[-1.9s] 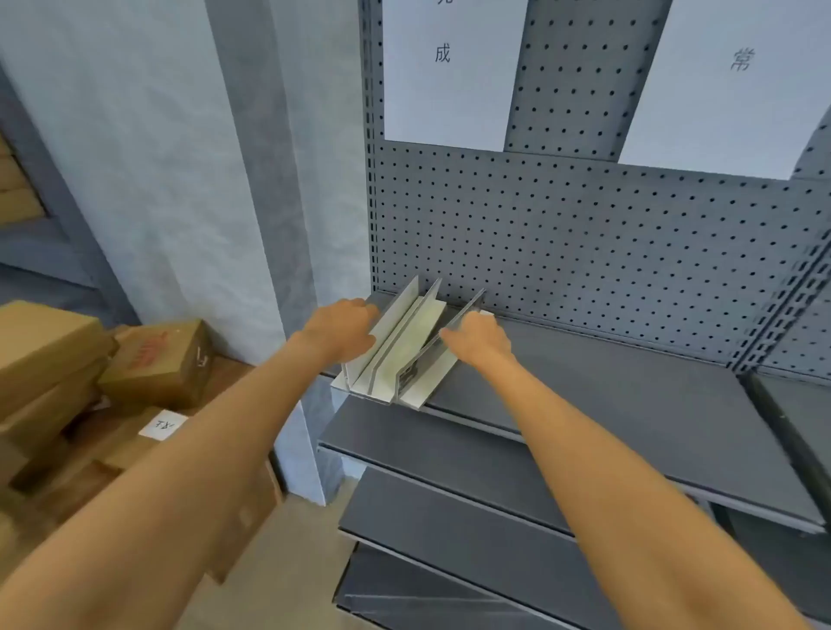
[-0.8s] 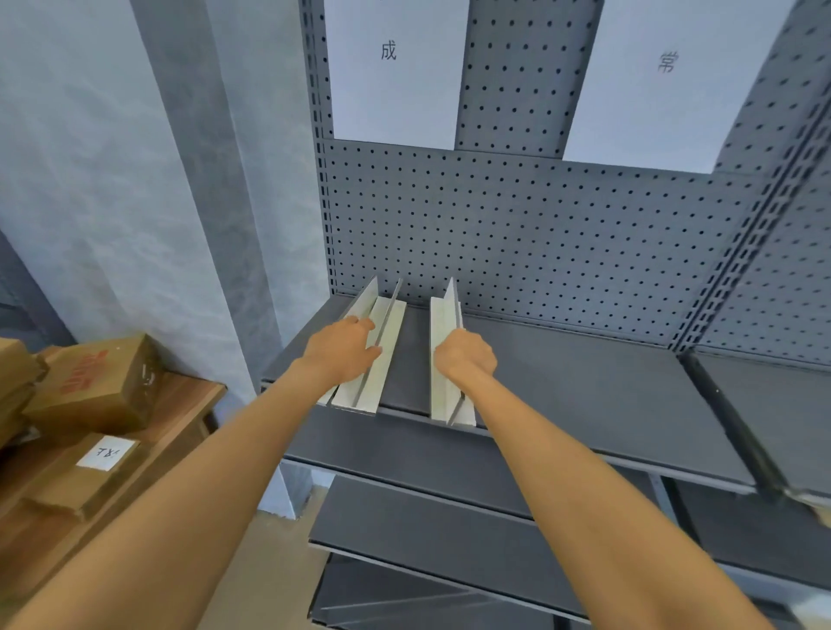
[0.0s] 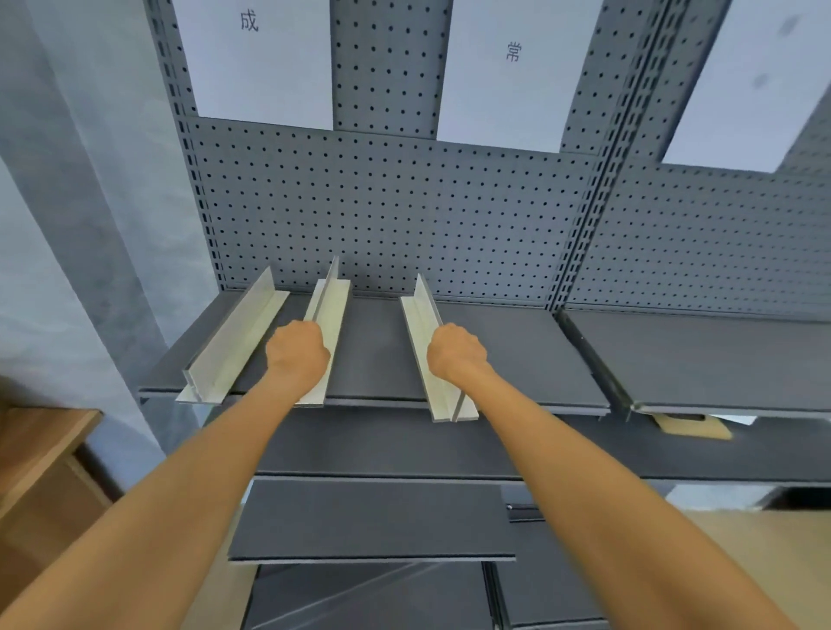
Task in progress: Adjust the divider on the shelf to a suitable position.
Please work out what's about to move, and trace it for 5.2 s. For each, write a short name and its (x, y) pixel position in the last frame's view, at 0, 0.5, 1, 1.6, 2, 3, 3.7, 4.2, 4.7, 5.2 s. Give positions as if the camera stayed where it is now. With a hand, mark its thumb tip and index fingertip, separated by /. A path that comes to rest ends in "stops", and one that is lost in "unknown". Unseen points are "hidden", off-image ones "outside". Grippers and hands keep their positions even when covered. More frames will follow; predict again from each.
white T-shaped shelf divider: (436, 352) (579, 356) (669, 351) (667, 363) (653, 362) (776, 368) (773, 362) (759, 364) (763, 363) (761, 331)
white T-shaped shelf divider: (322, 335) (495, 347) (623, 348) (611, 355) (604, 353) (584, 346) stops
left hand: (305, 350)/(303, 351) (466, 354)/(475, 364) (594, 355)/(608, 365) (607, 364)/(599, 363) (605, 362)/(589, 353) (735, 355)/(711, 351) (719, 363)/(700, 357) (719, 364)/(701, 356) (722, 363)/(701, 357) (673, 296)/(646, 282)
right hand: (448, 356)/(442, 359) (611, 361)/(607, 369) (729, 356)/(737, 361) (723, 365)/(727, 370) (715, 363)/(706, 354) outside outside (830, 364)/(829, 369) (828, 353)/(829, 356) (719, 285)/(707, 259)

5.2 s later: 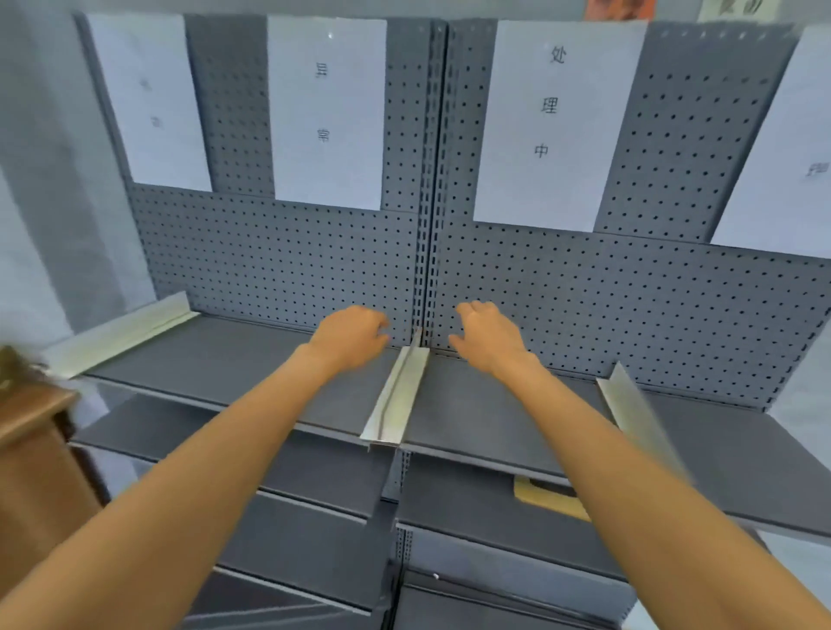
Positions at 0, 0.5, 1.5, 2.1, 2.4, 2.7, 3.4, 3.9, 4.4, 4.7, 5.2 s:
white T-shaped shelf divider: (123, 335) (123, 335) (123, 335) (108, 338) (117, 342) (130, 340) (205, 355) (209, 352) (210, 351) (188, 347) (132, 327)
left hand: (386, 331)/(385, 319) (100, 346)/(106, 323) outside/(1, 275) (67, 296)/(85, 291) (80, 317)/(98, 314) (106, 329)/(123, 325) (173, 351)/(188, 347) (172, 351)/(185, 347) (171, 349)/(185, 345) (162, 340)/(175, 332) (17, 302)/(29, 293)
right hand: (453, 328)/(461, 306) (222, 323)/(221, 294) (103, 278)/(112, 265) (107, 315)/(110, 323) (111, 332)/(124, 332) (130, 335)/(134, 334) (216, 351)/(215, 350) (222, 348)/(225, 348) (224, 348)/(233, 348) (205, 337)/(213, 341) (76, 294)/(105, 278)

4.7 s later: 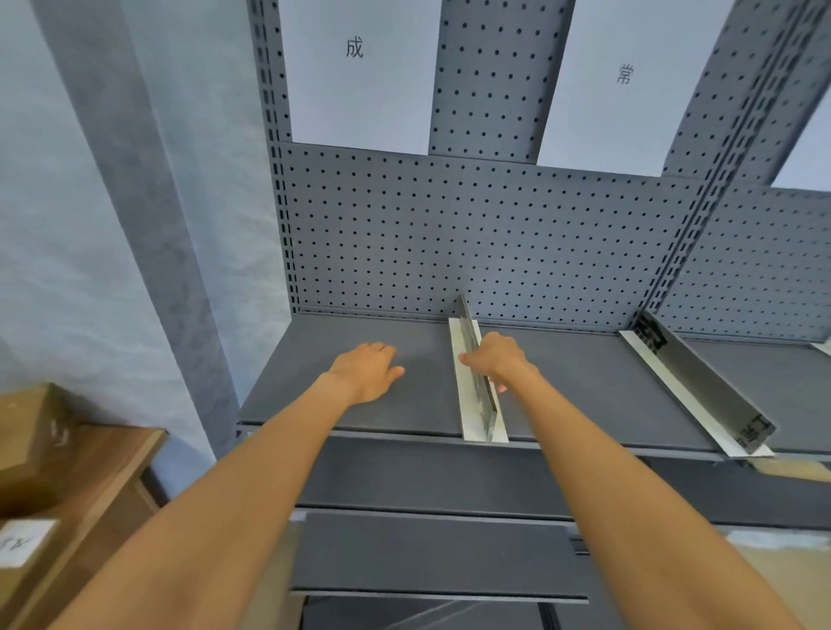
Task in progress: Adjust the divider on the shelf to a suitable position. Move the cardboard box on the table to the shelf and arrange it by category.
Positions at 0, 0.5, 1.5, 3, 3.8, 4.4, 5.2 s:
left hand: (399, 367)/(390, 352) (256, 350)/(244, 331) unknown
right hand: (465, 357)/(480, 361) (349, 327)/(365, 297) outside outside outside unknown

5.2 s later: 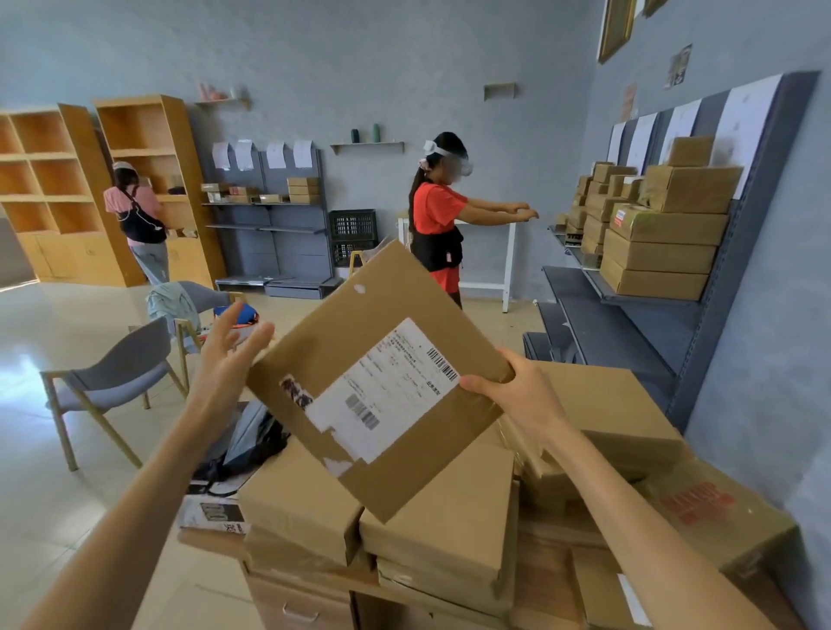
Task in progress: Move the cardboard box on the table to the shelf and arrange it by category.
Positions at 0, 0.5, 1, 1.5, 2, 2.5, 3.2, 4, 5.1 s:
cardboard box with shipping label and red side sticker: (379, 379) (361, 396) (345, 324) (432, 350) outside hidden hidden hidden hidden
left hand: (284, 319)/(249, 298) (297, 382)/(291, 338) (272, 331)/(297, 339) (346, 360)/(389, 362) (617, 449)/(627, 465) unknown
right hand: (456, 376)/(473, 350) (434, 382)/(471, 326) (410, 362)/(428, 355) (511, 407)/(549, 415) unknown

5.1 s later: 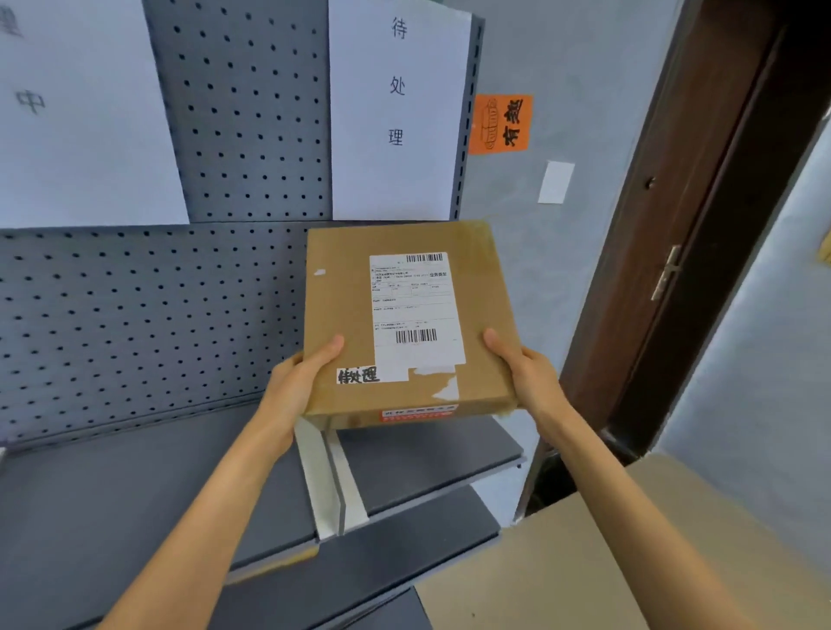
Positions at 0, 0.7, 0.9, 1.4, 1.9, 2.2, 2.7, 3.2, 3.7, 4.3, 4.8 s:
cardboard box with shipping label and red side sticker: (408, 323) (413, 354) (412, 362) (412, 391) (412, 392) (419, 392) (418, 400) (418, 400) hidden hidden hidden
left hand: (341, 336)/(340, 349) (364, 357)/(355, 374) (365, 362)/(356, 379) (361, 382)/(345, 398) (358, 384)/(346, 389) (359, 375)/(342, 380) (255, 434)/(226, 407) unknown
right hand: (484, 332)/(481, 349) (474, 343)/(469, 360) (468, 347)/(466, 364) (459, 363)/(462, 380) (457, 365)/(459, 381) (463, 355)/(471, 360) (386, 390)/(375, 362) outside unknown

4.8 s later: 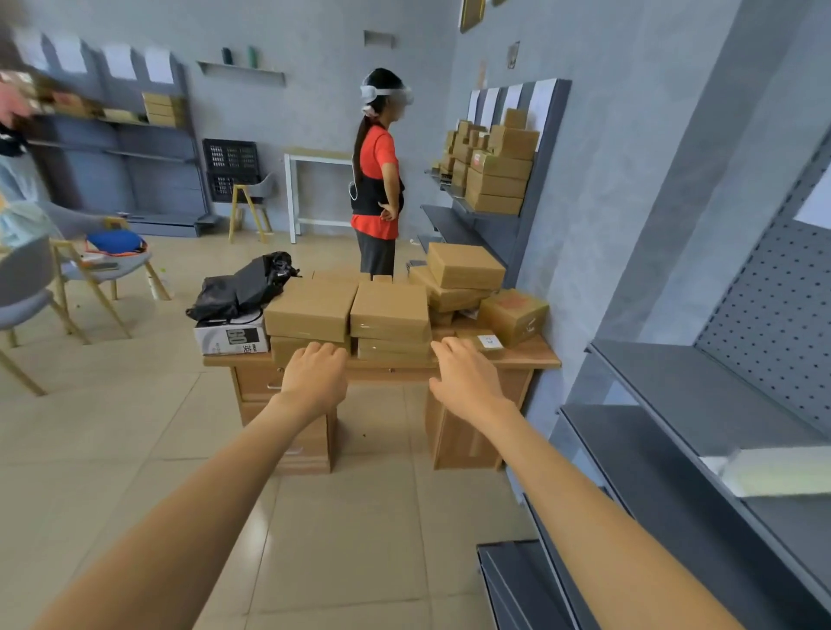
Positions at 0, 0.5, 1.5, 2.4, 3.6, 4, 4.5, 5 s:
cardboard box with shipping label and small red-bordered tag: (312, 309) (312, 309) (312, 309) (315, 303) (321, 238) (317, 227) (322, 224) (329, 194)
left hand: (342, 370)/(344, 354) (310, 318)/(313, 305) (275, 308)/(274, 300) (275, 309)/(263, 308) (289, 221)/(283, 203) (297, 207)/(293, 183) (297, 201)/(284, 175) (289, 194)/(284, 198)
right hand: (434, 370)/(434, 341) (397, 319)/(398, 300) (350, 311)/(353, 306) (334, 312)/(349, 313) (343, 210)/(361, 215) (310, 212)/(342, 184) (320, 204)/(352, 192) (339, 196)/(350, 211)

